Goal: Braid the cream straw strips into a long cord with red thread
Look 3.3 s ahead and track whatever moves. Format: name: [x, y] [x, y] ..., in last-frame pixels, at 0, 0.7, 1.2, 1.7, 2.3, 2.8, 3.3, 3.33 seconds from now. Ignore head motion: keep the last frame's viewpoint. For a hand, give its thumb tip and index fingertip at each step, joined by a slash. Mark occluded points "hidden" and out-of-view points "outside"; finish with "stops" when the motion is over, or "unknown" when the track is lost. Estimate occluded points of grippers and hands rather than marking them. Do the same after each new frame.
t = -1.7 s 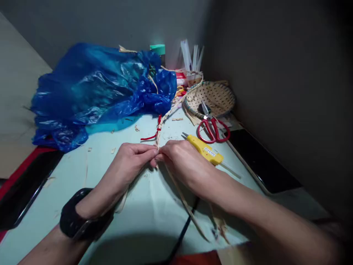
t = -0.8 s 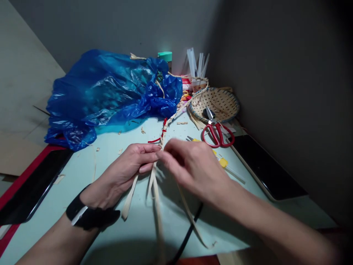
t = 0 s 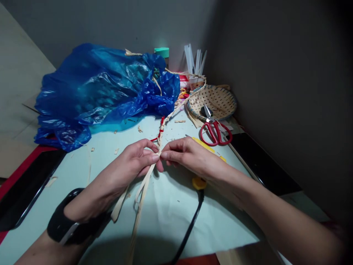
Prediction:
left hand: [164, 155]/[161, 152] [160, 155]/[159, 161] [164, 181]/[166, 183] [168, 158]/[169, 163] [169, 159]/[170, 166] [166, 160]/[172, 161] [164, 164]/[162, 163] [163, 164]/[162, 164]
right hand: [164, 155]/[164, 167] [164, 155]/[166, 163] [160, 159]/[162, 162] [166, 158]/[166, 165] [170, 175]/[166, 173] [164, 154]/[162, 164] [164, 159]/[167, 168] [165, 160]/[167, 168]

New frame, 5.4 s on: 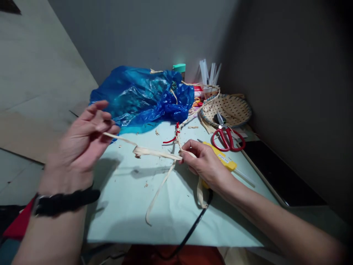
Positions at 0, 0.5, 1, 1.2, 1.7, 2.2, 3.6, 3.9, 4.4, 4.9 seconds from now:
thin cream straw strip: [119, 138] [103, 134] [80, 128] [88, 141] [105, 168] stops

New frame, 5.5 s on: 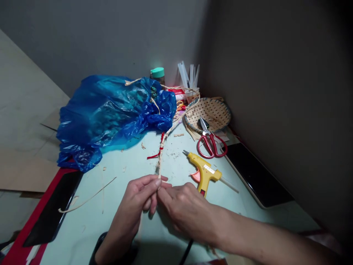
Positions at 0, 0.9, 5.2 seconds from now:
red-handled scissors: [209, 140] [209, 140] [188, 177]
right hand: [167, 207]/[160, 197] [165, 171]/[162, 171] [188, 177]/[190, 183]

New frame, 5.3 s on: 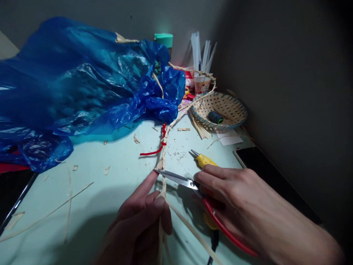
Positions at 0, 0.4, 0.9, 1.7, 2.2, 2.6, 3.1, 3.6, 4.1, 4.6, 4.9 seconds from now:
braided cream straw cord: [163, 165] [162, 161] [162, 162] [166, 150] [160, 149] [171, 152] [171, 154] [160, 151] [164, 150] [166, 149] [168, 152]
red-handled scissors: [203, 191] [207, 179] [220, 190] [220, 195] [220, 195] [240, 194] [221, 177] [205, 178] [194, 175] [193, 177] [195, 178]
left hand: [173, 193]/[161, 166] [169, 193]/[159, 164] [160, 182]/[162, 180] [165, 156]/[167, 149] [159, 152]/[164, 156] [169, 157]/[166, 154] [173, 162]/[175, 163] [166, 161]/[160, 156] [173, 163]/[168, 153] [172, 164]/[163, 151] [173, 166]/[165, 153]
right hand: [204, 194]/[208, 203] [208, 180]/[211, 187] [208, 180]/[222, 188] [206, 183]/[213, 191] [191, 201]/[208, 195] [204, 188]/[196, 187] [189, 172]/[195, 169] [190, 181]/[197, 169] [188, 177]/[191, 172] [199, 179]/[192, 178] [201, 178]/[196, 178]

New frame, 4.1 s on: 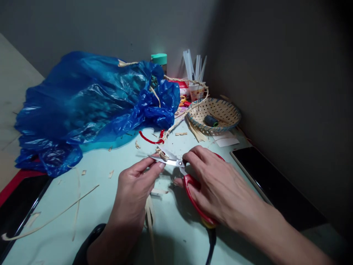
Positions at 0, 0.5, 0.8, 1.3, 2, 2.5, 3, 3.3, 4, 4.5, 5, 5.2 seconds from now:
braided cream straw cord: [160, 152] [163, 152] [164, 154] [165, 155] [165, 157] [167, 159] [167, 158] [165, 159] [167, 155] [166, 157] [167, 146] [166, 145]
red-handled scissors: [185, 172] [185, 175] [187, 175] [190, 170] [211, 147] [210, 148] [223, 153] stops
left hand: [167, 163]/[164, 155] [167, 164]/[160, 154] [168, 166]/[162, 156] [169, 166]/[164, 156] [169, 169]/[165, 161] [168, 168]/[172, 166] [170, 170]/[175, 171] [170, 170]/[175, 176] [172, 172]/[176, 174] [149, 151]/[149, 153] [171, 152]/[169, 147] [167, 152]/[166, 147]
right hand: [183, 177]/[186, 172] [194, 179]/[188, 178] [196, 177]/[191, 178] [203, 173]/[197, 172] [218, 153]/[212, 143] [218, 151]/[213, 152] [165, 155]/[173, 168] [162, 154]/[167, 164] [164, 145]/[169, 159] [171, 135]/[174, 136] [165, 132]/[167, 134] [164, 133]/[166, 135]

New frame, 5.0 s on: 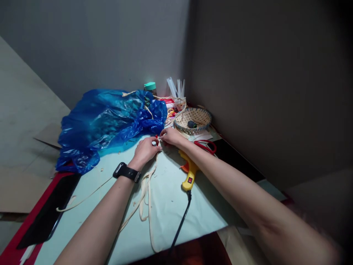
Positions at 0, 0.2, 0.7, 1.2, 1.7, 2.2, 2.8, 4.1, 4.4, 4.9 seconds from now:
braided cream straw cord: [160, 145] [159, 144] [157, 140] [158, 141] [158, 138] [160, 134] [157, 142] stops
red thread tie: [156, 140] [156, 139] [157, 139] [158, 138] [152, 154] [156, 140] [156, 144] stops
left hand: [162, 148]/[160, 145] [160, 148]/[158, 145] [158, 142]/[156, 138] [161, 143]/[160, 141] [159, 144]/[160, 146] [159, 147]/[161, 149] [157, 146]/[156, 145] [159, 156]/[160, 155] stops
right hand: [158, 135]/[159, 137] [157, 136]/[159, 138] [156, 135]/[159, 135] [158, 133]/[164, 129] [157, 133]/[163, 128] [163, 130]/[164, 130] [157, 156]/[160, 154] [161, 161]/[160, 160] [164, 162]/[163, 161] [161, 160]/[163, 162]

